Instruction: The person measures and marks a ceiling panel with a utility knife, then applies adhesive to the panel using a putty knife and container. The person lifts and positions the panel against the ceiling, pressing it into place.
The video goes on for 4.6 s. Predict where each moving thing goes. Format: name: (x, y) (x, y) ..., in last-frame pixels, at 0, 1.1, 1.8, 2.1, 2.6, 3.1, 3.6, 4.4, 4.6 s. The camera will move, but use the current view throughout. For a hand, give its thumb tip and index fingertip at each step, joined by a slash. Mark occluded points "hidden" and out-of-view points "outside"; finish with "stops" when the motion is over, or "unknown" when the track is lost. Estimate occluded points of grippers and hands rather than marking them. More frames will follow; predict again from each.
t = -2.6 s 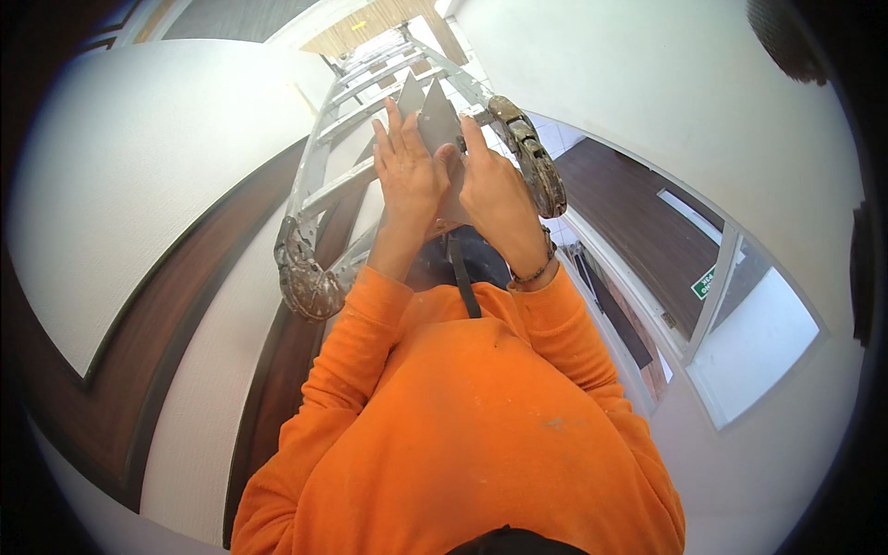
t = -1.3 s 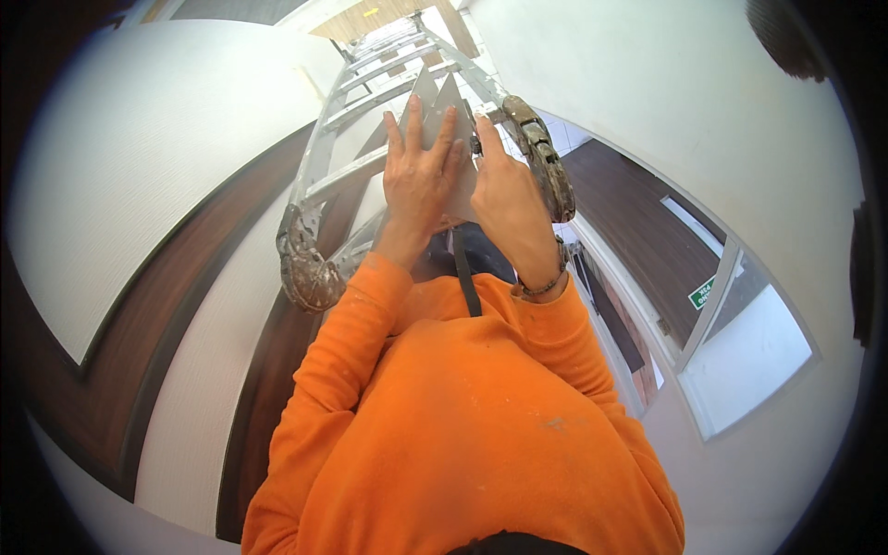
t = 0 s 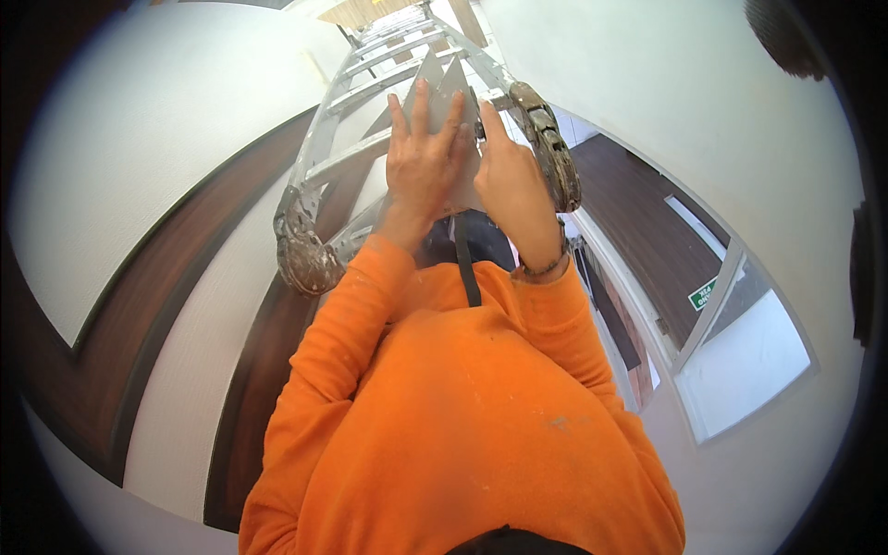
red utility knife: (481, 130) (484, 132) (483, 139) (484, 138) (485, 145) (487, 145) (484, 138) (489, 150) (488, 149)

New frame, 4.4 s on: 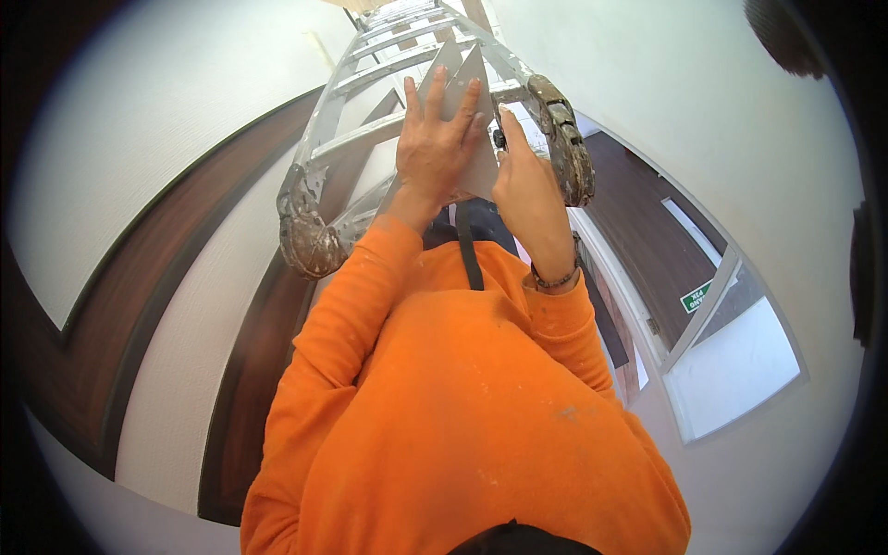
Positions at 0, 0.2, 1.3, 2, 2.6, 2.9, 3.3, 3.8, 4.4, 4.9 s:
long grey mitered panel strip: (475, 153) (476, 151) (472, 153) (476, 153) (474, 149) (474, 150) (474, 151) (467, 148) (454, 135) (408, 132)
red utility knife: (501, 137) (499, 136) (499, 139) (501, 140) (500, 145) (501, 152) (496, 145) (511, 118) (506, 103) (467, 140)
left hand: (478, 117)/(480, 83) (478, 115)/(479, 80) (479, 116)/(481, 82) (478, 116)/(479, 82) (478, 118)/(477, 83) (479, 119)/(478, 85) (477, 118)/(477, 84) (476, 119)/(473, 82) (461, 156)/(427, 90) (444, 139)/(376, 40)
right hand: (501, 151)/(506, 108) (503, 156)/(506, 111) (503, 157)/(504, 113) (506, 162)/(506, 116) (503, 163)/(504, 119) (504, 169)/(505, 126) (502, 172)/(502, 126) (498, 128)/(511, 100) (489, 108)/(498, 92) (461, 150)/(477, 124)

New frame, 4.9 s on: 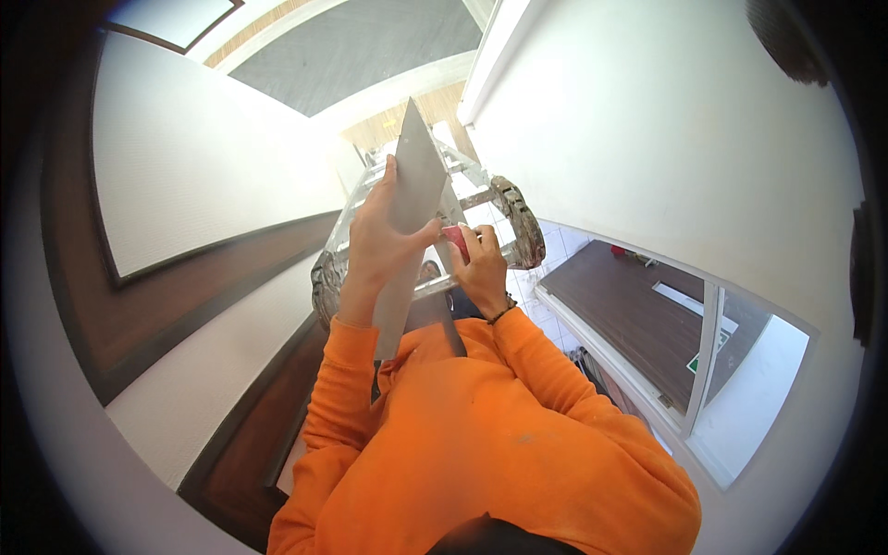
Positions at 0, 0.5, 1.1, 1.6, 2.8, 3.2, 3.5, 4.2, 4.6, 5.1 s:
long grey mitered panel strip: (409, 219) (405, 192) (284, 148) (285, 120) (538, 164) (621, 248) (604, 249) (565, 238) (550, 232) (535, 226)
red utility knife: (455, 239) (464, 229) (464, 235) (459, 239) (658, 282) (736, 283) (713, 269) (669, 208) (648, 206) (638, 227)
left hand: (434, 224)/(388, 156) (429, 214)/(375, 109) (334, 145)/(210, 41) (196, 130)/outside (565, 235)/(550, 51) (600, 351)/(643, 160) (610, 344)/(610, 155) (579, 311)/(573, 160) (542, 309)/(563, 159) (513, 308)/(549, 162)
right hand: (451, 247)/(462, 225) (456, 235)/(466, 217) (451, 237)/(469, 222) (444, 246)/(469, 210) (616, 324)/(640, 231) (780, 258)/(712, 244) (754, 222)/(697, 274) (697, 197)/(633, 217) (671, 208)/(611, 243) (660, 243)/(584, 270)

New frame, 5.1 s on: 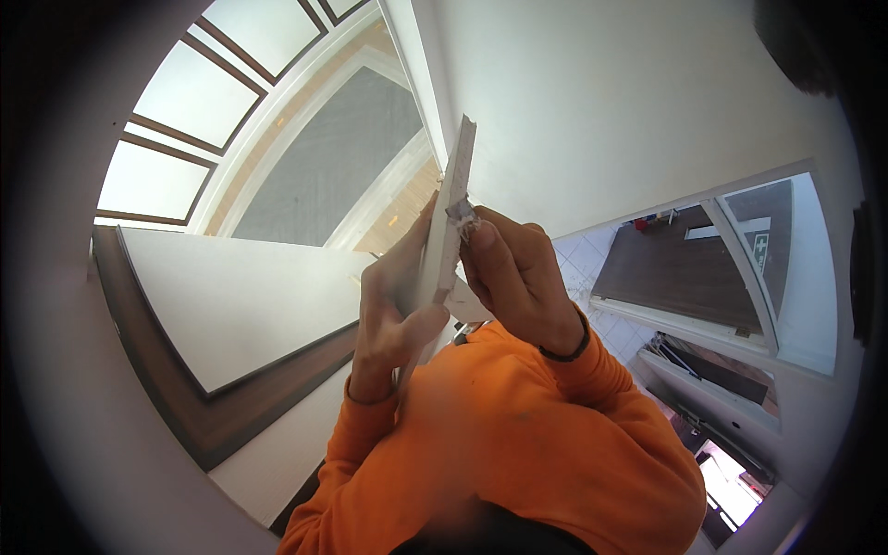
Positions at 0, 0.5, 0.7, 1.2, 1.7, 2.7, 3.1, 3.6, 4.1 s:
long grey mitered panel strip: (436, 259) (436, 259) (415, 273) (373, 273) (401, 274) (408, 277) (395, 275) (406, 266) (430, 263)
red utility knife: (468, 225) (463, 220) (431, 221) (409, 241) (410, 232) (420, 227) (414, 302) (455, 244) (505, 269)
left hand: (432, 317)/(438, 211) (433, 268)/(437, 217) (398, 233)/(432, 248) (358, 230)/(379, 246) (412, 241)/(419, 238) (404, 229)/(424, 254) (403, 237)/(400, 215) (382, 214)/(420, 246) (414, 212)/(429, 266)
right hand: (473, 227)/(460, 270) (472, 219)/(455, 272) (446, 221)/(437, 269) (413, 257)/(416, 284) (416, 229)/(415, 263) (427, 228)/(429, 257) (412, 314)/(411, 318) (402, 273)/(437, 260) (473, 251)/(482, 267)

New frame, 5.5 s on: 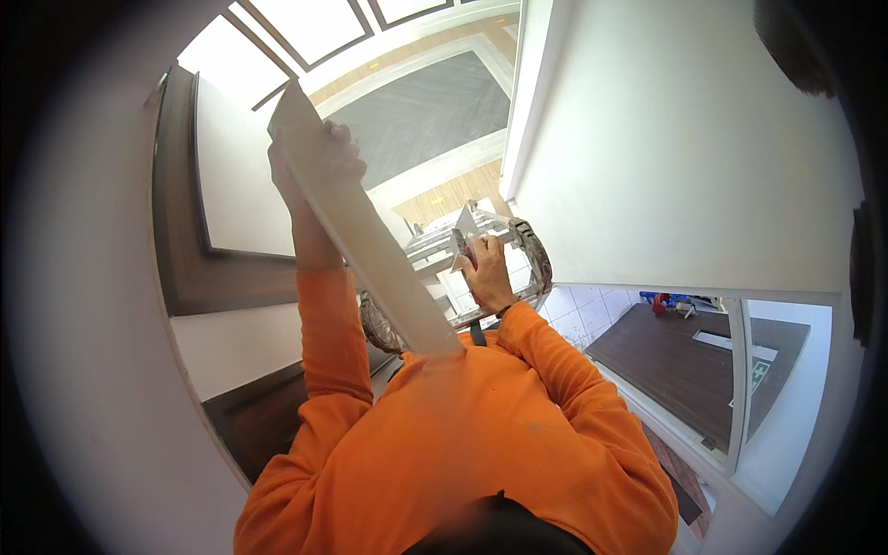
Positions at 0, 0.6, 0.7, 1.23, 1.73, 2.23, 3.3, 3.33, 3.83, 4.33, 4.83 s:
long grey mitered panel strip: (358, 229) (431, 207) (461, 221) (483, 225) (491, 225) (470, 220) (410, 286) (405, 281) (374, 255) (356, 243) (342, 250)
red utility knife: (465, 253) (458, 271) stops
left hand: (275, 132)/(328, 126) (374, 165)/(410, 162) (400, 195)/(422, 200) (483, 276)/(460, 272) (484, 274)/(464, 267) (489, 290)/(484, 274) (429, 290)/(395, 282) (427, 288)/(395, 280) (419, 265)/(393, 256) (360, 221)/(327, 214) (249, 242)/(217, 230)
right hand: (461, 256)/(468, 237) (461, 277)/(477, 227) (473, 287)/(493, 244) (488, 295)/(508, 254) (491, 293)/(507, 255) (473, 282)/(490, 238) (420, 324)/(422, 316) (416, 320)/(416, 311) unknown

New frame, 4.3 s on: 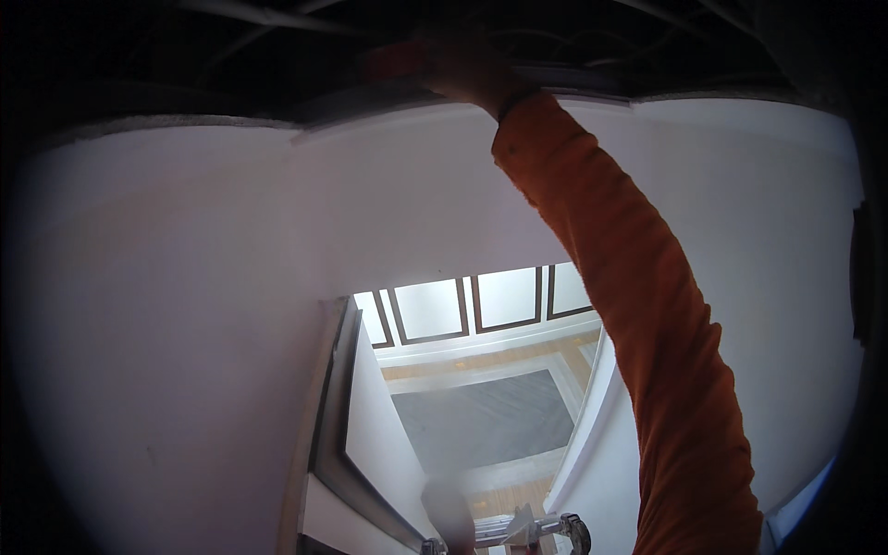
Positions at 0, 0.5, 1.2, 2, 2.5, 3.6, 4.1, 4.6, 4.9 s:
red round adhesive container: (398, 60) (406, 36) (483, 471) (486, 514) (490, 534) (485, 534) (482, 532) (486, 538) (491, 539)
putty knife: hidden hidden (510, 451) (534, 472) (536, 498) (520, 502) (507, 519) (520, 541) (526, 541)
left hand: (457, 493)/(432, 479) (409, 470)/(385, 450) (391, 462)/(433, 443) (429, 517)/(450, 501) (449, 528)/(465, 521) (457, 531)/(463, 524) (456, 527)/(461, 522) (454, 523)/(466, 523) (459, 526)/(472, 524)
right hand: (427, 56)/(426, 25) (454, 50)/(453, 7) (551, 512)/(552, 489) (560, 465)/(549, 456) (560, 485)/(553, 482) (548, 492)/(533, 488) (537, 513)/(531, 510) (540, 534)/(548, 527) (543, 530)/(538, 529)

